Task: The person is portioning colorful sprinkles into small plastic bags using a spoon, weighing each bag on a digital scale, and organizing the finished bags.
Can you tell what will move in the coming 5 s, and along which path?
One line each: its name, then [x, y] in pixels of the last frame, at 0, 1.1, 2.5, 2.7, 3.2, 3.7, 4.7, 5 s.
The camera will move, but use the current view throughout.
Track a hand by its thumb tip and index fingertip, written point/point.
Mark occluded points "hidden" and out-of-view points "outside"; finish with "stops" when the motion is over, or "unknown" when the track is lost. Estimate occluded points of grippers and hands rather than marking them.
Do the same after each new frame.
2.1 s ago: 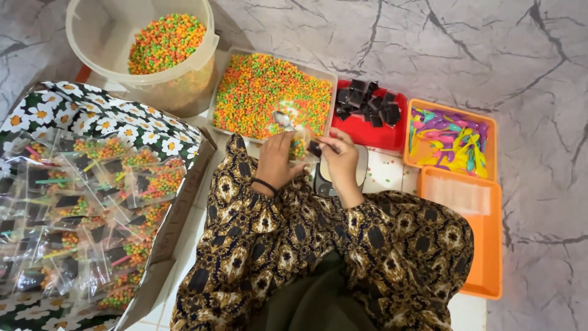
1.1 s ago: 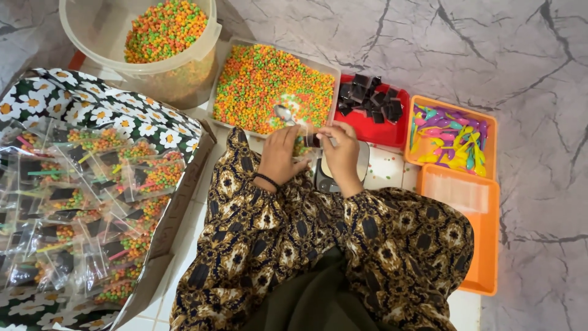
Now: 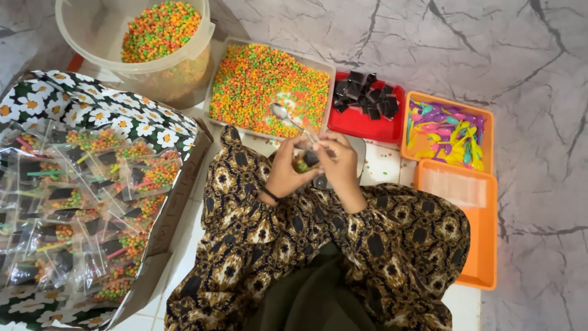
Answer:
clear bag of sprinkles with pink spoon: [305, 160] [344, 171] [272, 143] [178, 128] [140, 152] [138, 154] [141, 168] [142, 173]
small dark sachet: [311, 158] [341, 169] [274, 132] [175, 121] [136, 148] hidden hidden hidden
left hand: [321, 168]/[308, 138] [340, 157]/[340, 153] [260, 122]/[256, 119] [155, 133]/[159, 131] [127, 158]/[115, 156] [188, 145]/[172, 134] [198, 142]/[186, 131] [274, 165]/[254, 167]
right hand: [314, 147]/[314, 142] [346, 157]/[354, 151] [386, 171]/[386, 169] [382, 171]/[380, 172] [372, 173]/[373, 176] [370, 178]/[372, 178] [387, 170]/[385, 173] [426, 182]/[425, 183]

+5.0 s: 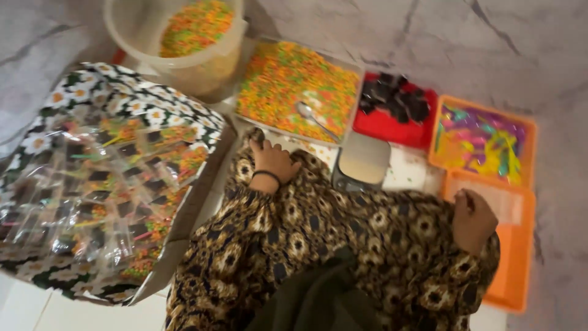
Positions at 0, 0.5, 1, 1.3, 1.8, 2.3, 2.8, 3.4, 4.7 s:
clear zip bag: hidden hidden hidden hidden [481, 207] [491, 202] [446, 149] [377, 156] [361, 194]
left hand: [301, 164]/[281, 164] [319, 186]/[312, 186] [318, 188]/[310, 177] [318, 188]/[311, 176] [320, 185]/[316, 173] [338, 157]/[339, 156] [356, 166]/[355, 145] [358, 169]/[360, 165] [367, 204]/[375, 163]
right hand: [461, 193]/[460, 194] [516, 269]/[520, 267] [478, 251]/[476, 253] [460, 221]/[481, 206] [452, 210]/[464, 215] [511, 211]/[504, 214] [453, 174]/[450, 164] [392, 178]/[420, 160] [364, 189]/[367, 186]

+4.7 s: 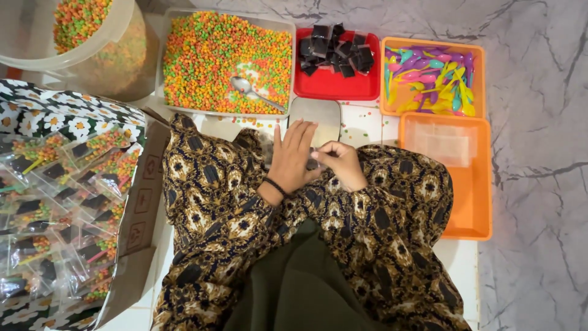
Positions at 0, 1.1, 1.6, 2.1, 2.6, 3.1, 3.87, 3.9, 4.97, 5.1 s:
clear zip bag: [311, 158] [319, 157] [324, 154] [329, 155] [304, 112] [297, 104] [290, 106] [290, 106] [272, 117] [271, 116]
small teal plastic spoon: hidden hidden hidden hidden hidden hidden [358, 85] [350, 89] [271, 117] [271, 117]
left hand: [320, 167]/[316, 123] [328, 157]/[322, 145] [320, 154]/[321, 141] [333, 167]/[338, 127] [317, 138]/[315, 94] [303, 115]/[292, 84] [308, 123]/[292, 84] [308, 124]/[293, 85] [293, 131]/[277, 85] [291, 132]/[274, 83]
right hand: [312, 152]/[315, 149] [326, 148]/[327, 146] [336, 145]/[340, 145] [337, 147]/[337, 146] [361, 112]/[361, 108] [383, 99]/[388, 101] [374, 99]/[370, 95] [367, 103]/[363, 98] [272, 109]/[273, 113] [270, 105]/[270, 108]

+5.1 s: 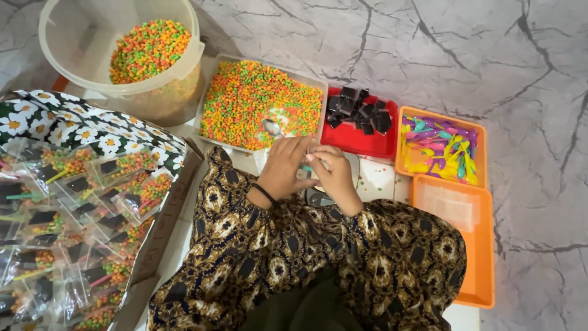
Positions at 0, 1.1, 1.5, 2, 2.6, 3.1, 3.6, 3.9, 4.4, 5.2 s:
clear zip bag: [306, 165] [228, 109] [231, 108] [233, 108] [259, 123] [269, 123] [261, 111] [253, 99] [255, 106] [271, 119]
small teal plastic spoon: [307, 167] [228, 112] [228, 109] [230, 108] hidden hidden [258, 105] hidden hidden hidden
metal spoon: [278, 132] [286, 138] [283, 129] [309, 100] [304, 113] [290, 109] [304, 94] [307, 115] [281, 135] [297, 107]
left hand: [321, 182]/[314, 138] [243, 101]/[210, 95] [245, 98]/[212, 92] [247, 103]/[217, 93] [273, 130]/[255, 102] [281, 131]/[262, 102] [271, 112]/[249, 92] [268, 99]/[236, 77] [270, 106]/[236, 78] [283, 129]/[266, 99]
right hand: [308, 157]/[307, 159] [301, 156]/[304, 152] [297, 144]/[297, 137] [320, 109]/[318, 105] [328, 114]/[323, 116] [307, 113]/[302, 108] [328, 102]/[324, 99] [321, 123]/[320, 120] [293, 134]/[292, 134] [316, 104]/[309, 101]

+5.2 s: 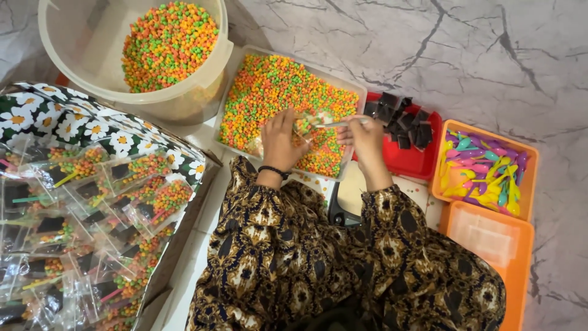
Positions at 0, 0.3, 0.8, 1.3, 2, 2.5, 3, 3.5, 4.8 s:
clear zip bag: [296, 132] [298, 134] [283, 127] [271, 114] [287, 127] [274, 112] [266, 114] [285, 124] [314, 153]
metal spoon: [329, 125] [313, 132] [344, 113] [306, 147] [325, 117] [335, 130] [311, 145] [335, 115] [324, 152]
left hand: [309, 144]/[292, 108] [306, 138]/[296, 108] [293, 128]/[268, 101] [291, 112]/[245, 96] [298, 136]/[278, 106] [287, 112]/[255, 93] [286, 114]/[240, 95] [295, 131]/[269, 100] [329, 166]/[307, 125]
right hand: [351, 123]/[344, 118] [323, 131]/[315, 127] [372, 119]/[367, 116] [322, 147]/[319, 144] [358, 120]/[352, 115] [352, 137]/[350, 132] [335, 147]/[331, 143] [369, 123]/[362, 117] [340, 163]/[348, 146]

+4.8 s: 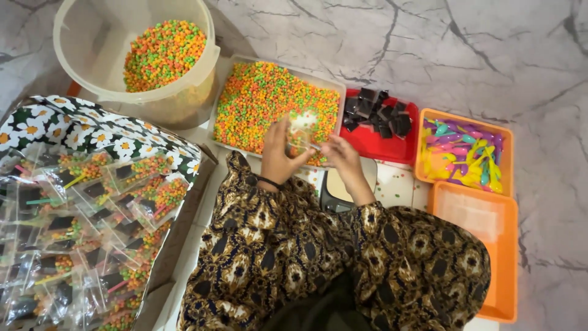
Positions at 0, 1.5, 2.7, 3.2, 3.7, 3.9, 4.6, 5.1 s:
clear zip bag: [298, 140] [360, 185] [346, 182] [356, 182] [344, 163] [323, 143] [316, 138] [319, 160]
small teal plastic spoon: hidden [362, 187] [350, 181] [358, 184] [343, 167] [323, 143] [314, 143] [319, 165]
metal spoon: [311, 144] [288, 133] stops
small dark sachet: hidden hidden hidden hidden hidden hidden [382, 144] [340, 160]
left hand: [313, 151]/[289, 115] [333, 237]/[322, 221] [329, 230]/[320, 220] [339, 210]/[332, 182] [350, 185]/[345, 146] [337, 165]/[322, 122] [328, 148]/[313, 120] [333, 179]/[323, 144]
right hand: [323, 149]/[331, 135] [382, 183]/[384, 184] [373, 193]/[374, 193] [376, 193]/[380, 187] [371, 183]/[377, 177] [378, 164]/[383, 159] [373, 144]/[382, 136] [342, 160]/[339, 150]

